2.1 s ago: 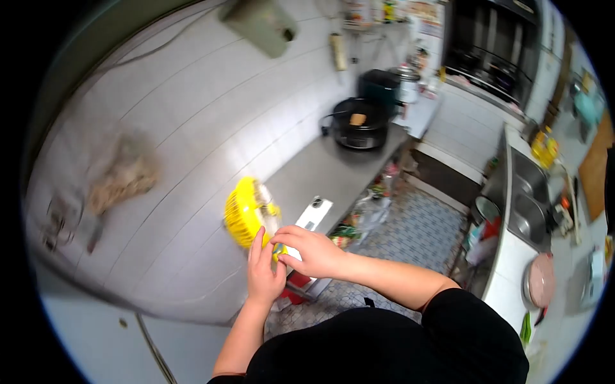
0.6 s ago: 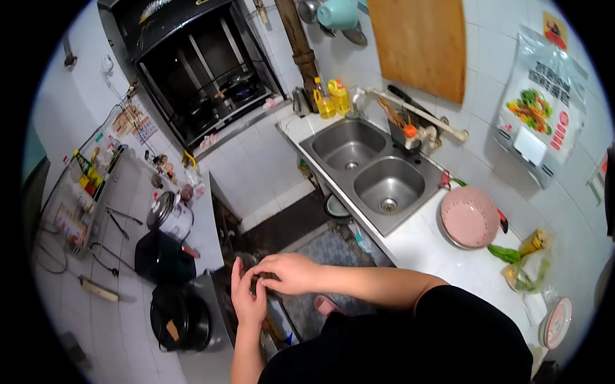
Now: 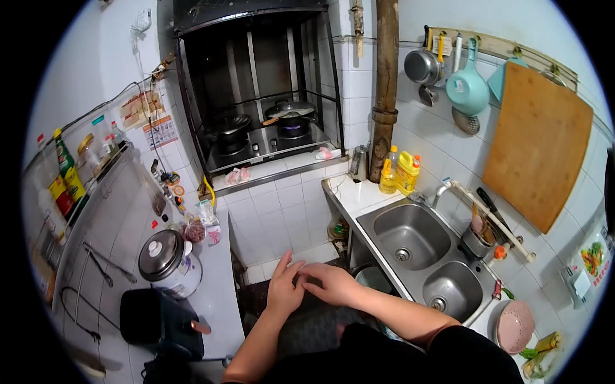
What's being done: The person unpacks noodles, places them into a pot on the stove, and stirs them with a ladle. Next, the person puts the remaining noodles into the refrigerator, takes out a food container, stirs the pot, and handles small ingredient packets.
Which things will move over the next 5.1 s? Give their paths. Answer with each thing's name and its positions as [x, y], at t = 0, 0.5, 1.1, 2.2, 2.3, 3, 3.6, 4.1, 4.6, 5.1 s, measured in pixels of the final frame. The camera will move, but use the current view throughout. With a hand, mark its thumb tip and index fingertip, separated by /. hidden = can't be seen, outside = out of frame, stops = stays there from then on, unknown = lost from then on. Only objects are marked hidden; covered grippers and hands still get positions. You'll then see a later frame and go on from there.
metal ladle with wooden handle: [276, 118] [276, 118] [283, 111] [271, 99] [270, 99] [279, 107] [279, 103] [278, 102] [282, 106] [269, 104]
left hand: [301, 277]/[303, 262] [278, 140]/[277, 132] [271, 120]/[274, 116] [260, 106]/[261, 103] [260, 105]/[261, 103] [271, 107]/[273, 110] [270, 103]/[272, 107] [265, 108]/[271, 105] [271, 112]/[276, 109] [257, 109]/[262, 108]
right hand: [307, 285]/[302, 270] [303, 141]/[304, 135] [305, 119]/[308, 112] [306, 122]/[310, 115] [306, 121]/[310, 115] [307, 120]/[310, 114] stops

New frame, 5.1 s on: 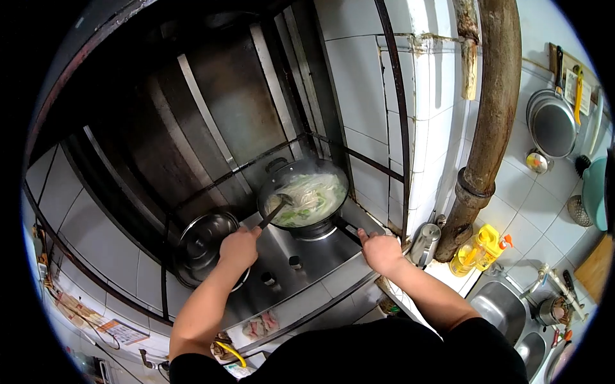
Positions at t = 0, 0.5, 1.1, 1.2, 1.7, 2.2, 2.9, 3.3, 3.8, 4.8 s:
metal ladle with wooden handle: [268, 219] [285, 218] [271, 219] [278, 222] [265, 215] [278, 195] [286, 216] [283, 223] [269, 199] [281, 209]
left hand: [250, 244]/[257, 232] [268, 249]/[272, 232] [257, 244]/[262, 226] [262, 247]/[267, 230] [265, 236]/[262, 226] [277, 210]/[279, 213] [268, 245]/[272, 226] [266, 249]/[267, 233] [262, 220]/[260, 213] [269, 218]/[275, 220]

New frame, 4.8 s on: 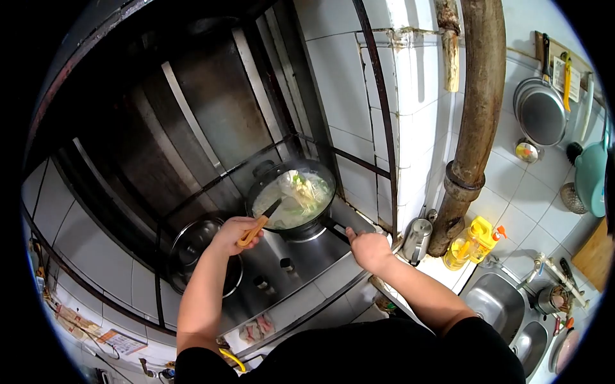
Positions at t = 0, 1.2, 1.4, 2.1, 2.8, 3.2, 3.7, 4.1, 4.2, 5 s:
metal ladle with wooden handle: [269, 211] [247, 207] [260, 231] [271, 204] [275, 226] stops
left hand: [256, 221]/[262, 223] [237, 231]/[238, 225] [250, 240]/[255, 240] [259, 234]/[258, 218] [295, 269]/[286, 264] [294, 265]/[280, 263] [293, 266]/[282, 261] [274, 266]/[267, 261] [264, 265]/[262, 261] [259, 266]/[256, 246]

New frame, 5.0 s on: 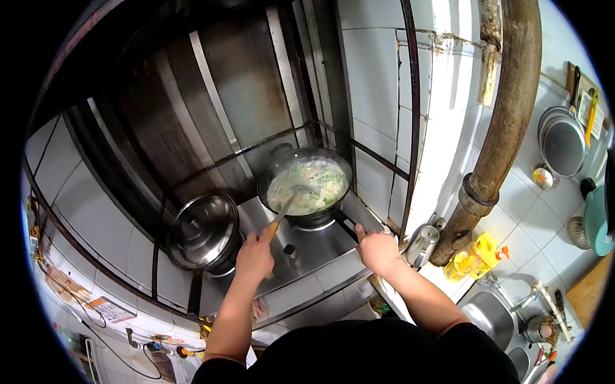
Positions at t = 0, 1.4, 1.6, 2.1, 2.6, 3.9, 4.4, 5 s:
white and teal seasoning bag: hidden hidden [218, 358] [218, 358] [219, 359] [223, 338] [259, 207] [284, 170]
left hand: [265, 250]/[264, 229] [295, 242]/[287, 220] [293, 269]/[277, 249] [245, 375]/[232, 368] outside [251, 351]/[234, 332] [258, 227]/[256, 216] [278, 182]/[277, 178]
right hand: [359, 248]/[362, 226] [341, 256]/[332, 235] [311, 278]/[296, 262] [232, 357]/[215, 351] [219, 353]/[211, 343] [213, 325]/[206, 322] [356, 246]/[358, 231] [362, 250]/[365, 227]

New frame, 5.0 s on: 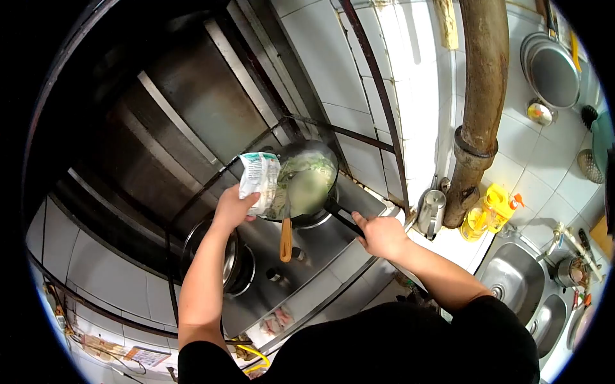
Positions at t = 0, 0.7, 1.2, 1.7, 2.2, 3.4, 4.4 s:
white and teal seasoning bag: [259, 180] [259, 171] [273, 154] [238, 165] [241, 154] [232, 183] outside
left hand: [257, 194]/[257, 189] [256, 181]/[255, 180] [269, 165]/[268, 163] [237, 174]/[234, 174] [240, 162]/[239, 163] [238, 193]/[241, 189] outside
right hand: [361, 240]/[359, 214] [366, 236]/[360, 213] [370, 233]/[359, 212] [368, 234]/[358, 213] [360, 239]/[357, 213] [333, 236]/[330, 203] outside

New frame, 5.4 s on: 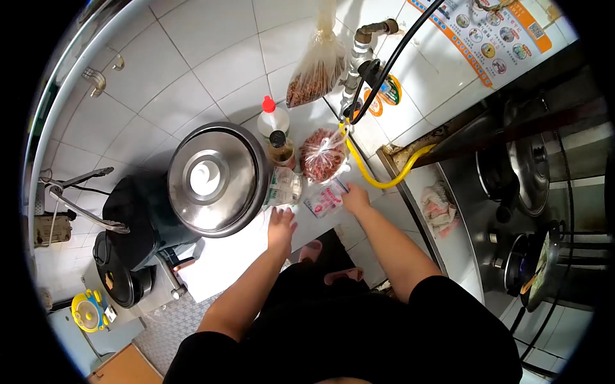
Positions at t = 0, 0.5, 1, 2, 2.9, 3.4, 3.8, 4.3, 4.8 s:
clear packet with red and blue print: [326, 198] [326, 198] [342, 205] [525, 305] [577, 286] [572, 291] [571, 297] [576, 277] [578, 254]
left hand: [289, 209]/[281, 205] [316, 212]/[313, 211] [335, 200]/[330, 200] [504, 302]/[506, 296] [571, 278]/[569, 275] [568, 280]/[567, 279] [567, 286]/[566, 285] [573, 267]/[571, 265] [574, 243]/[572, 239]
right hand: [343, 193]/[348, 184] [344, 196]/[346, 188] [348, 224]/[351, 196] [517, 305]/[520, 297] [506, 344]/[514, 342] [502, 346]/[512, 341] [501, 349]/[511, 341] [501, 350]/[513, 341] [501, 345]/[511, 339]

